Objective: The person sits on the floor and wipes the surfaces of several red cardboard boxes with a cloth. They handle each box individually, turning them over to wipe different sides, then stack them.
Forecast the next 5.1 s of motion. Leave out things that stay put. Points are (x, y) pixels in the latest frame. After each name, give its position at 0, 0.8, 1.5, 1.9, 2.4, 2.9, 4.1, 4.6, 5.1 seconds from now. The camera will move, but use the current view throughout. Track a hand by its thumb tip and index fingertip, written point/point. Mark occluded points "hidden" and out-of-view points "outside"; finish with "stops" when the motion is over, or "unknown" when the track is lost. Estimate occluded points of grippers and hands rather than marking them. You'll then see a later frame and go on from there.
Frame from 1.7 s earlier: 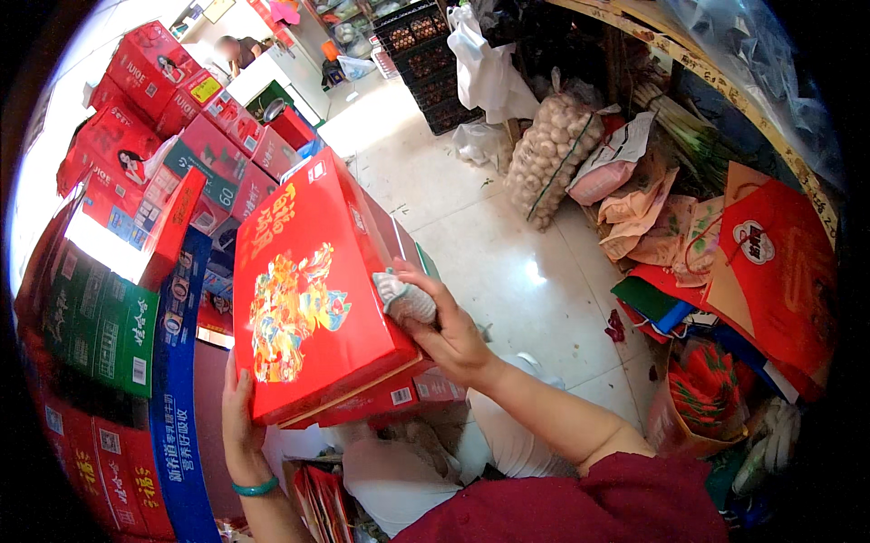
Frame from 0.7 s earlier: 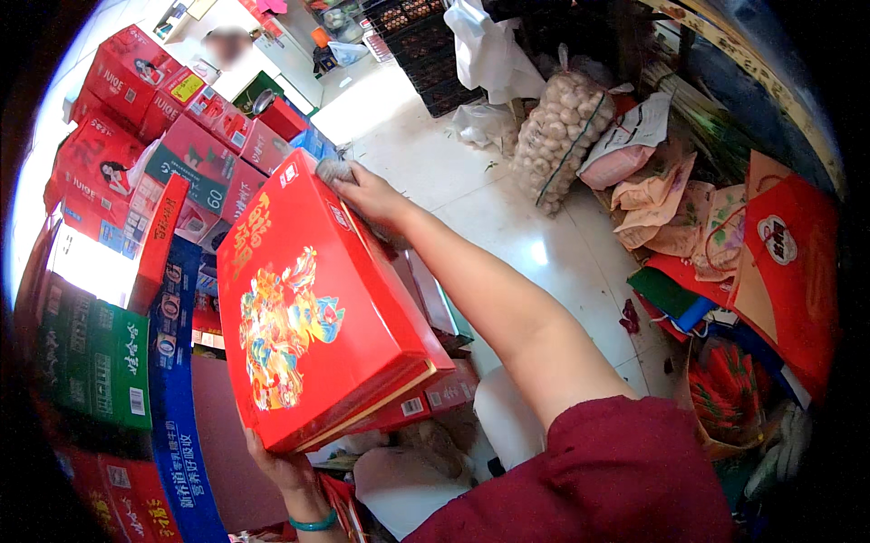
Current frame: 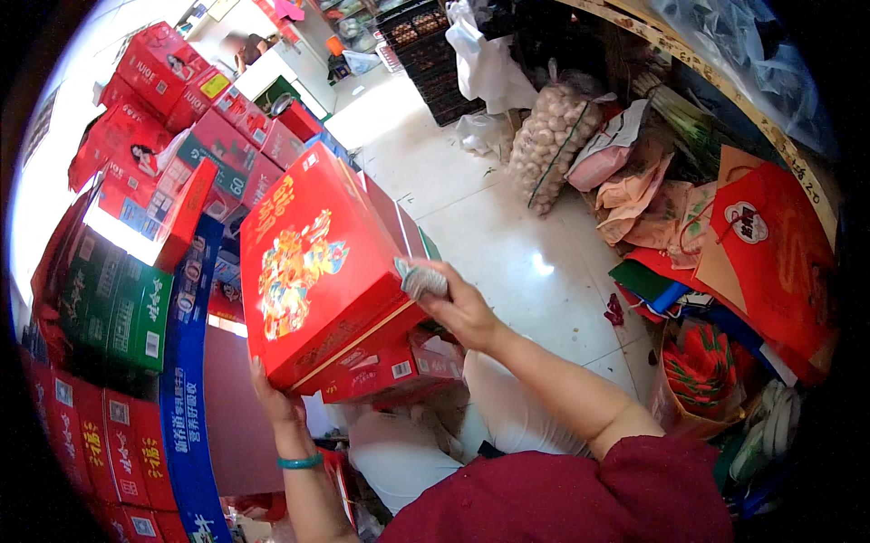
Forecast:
red mooncake gift box with gold lettering: (326, 271) (314, 275) (320, 272) (327, 265) (335, 254) (337, 235) (309, 248) (310, 258) (310, 258)
grey-white wiping cloth: (423, 281) (431, 274) (466, 240) (479, 271) (437, 315) (455, 154) (469, 250) (378, 347) (397, 412)
left hand: (253, 363)/(262, 340) (258, 356)/(259, 327) (294, 347)/(279, 328) (248, 321)/(268, 310) (250, 260)/(275, 259) (245, 338)/(253, 323) (255, 326)/(258, 314) (353, 387)/(375, 365) (374, 403)/(394, 391)
right hand: (427, 298)/(412, 263) (427, 289)/(414, 263) (453, 218)/(446, 201) (480, 241)/(478, 224) (437, 289)/(433, 264) (443, 158)/(445, 149) (453, 181)/(450, 170) (385, 357)/(373, 326) (407, 416)/(389, 406)

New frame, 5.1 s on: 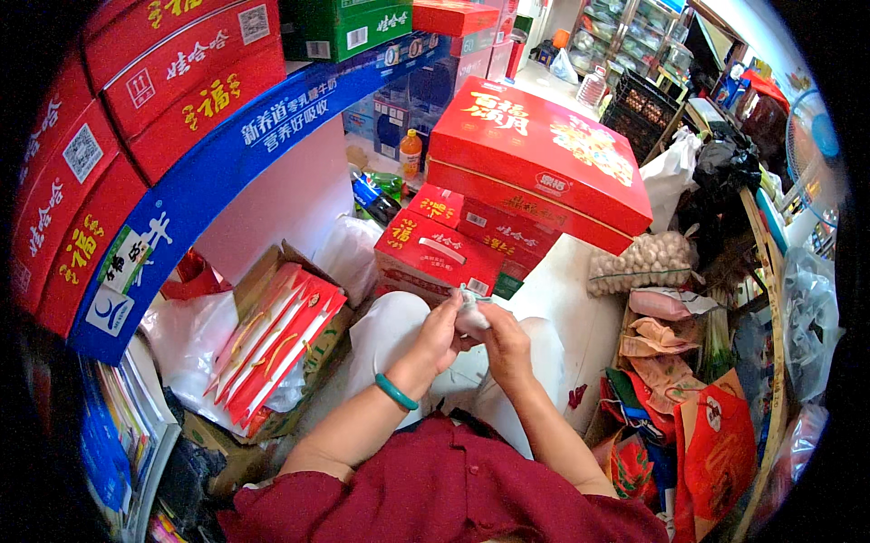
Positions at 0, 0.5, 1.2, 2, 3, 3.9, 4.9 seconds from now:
grey-white wiping cloth: (472, 315) (487, 328) (491, 323) (514, 316) (495, 322) (449, 138) (528, 163)
left hand: (456, 292)/(477, 298) (488, 328)/(487, 317) (447, 294)/(468, 294) (470, 302)/(475, 288) (483, 318)/(508, 309) (430, 156)/(433, 144) (424, 157)/(430, 149)
right hand: (482, 325)/(482, 305) (509, 314)/(504, 318) (526, 311)/(517, 310) (530, 309)/(514, 295) (497, 315)/(505, 291) (458, 156)/(448, 121) (538, 199)/(534, 166)

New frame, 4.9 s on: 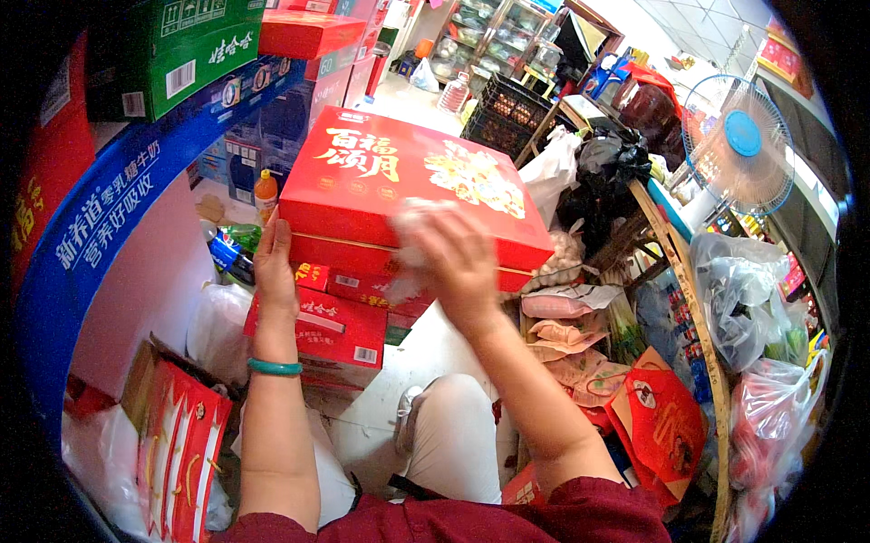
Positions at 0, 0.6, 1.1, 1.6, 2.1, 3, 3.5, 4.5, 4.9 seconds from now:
red mooncake gift box with gold lettering: (415, 193) (416, 192) (413, 195) (410, 200) (416, 203) (407, 205) (420, 193) outside hidden
grey-white wiping cloth: (415, 238) (487, 263) (516, 289) (414, 338) (352, 341) (378, 303) hidden hidden hidden
left hand: (279, 221)/(286, 206) (277, 220)/(286, 207) (278, 222)/(284, 205) (279, 218)/(290, 201) (286, 216)/(294, 202) (285, 155)/(305, 170) (285, 206)/(286, 229) unknown
right hand: (423, 259)/(415, 224) (475, 288)/(470, 261) (544, 268)/(543, 253) (424, 329)/(432, 315) (372, 350)/(372, 320) (551, 229)/(521, 230) (548, 263)/(522, 268) outside unknown

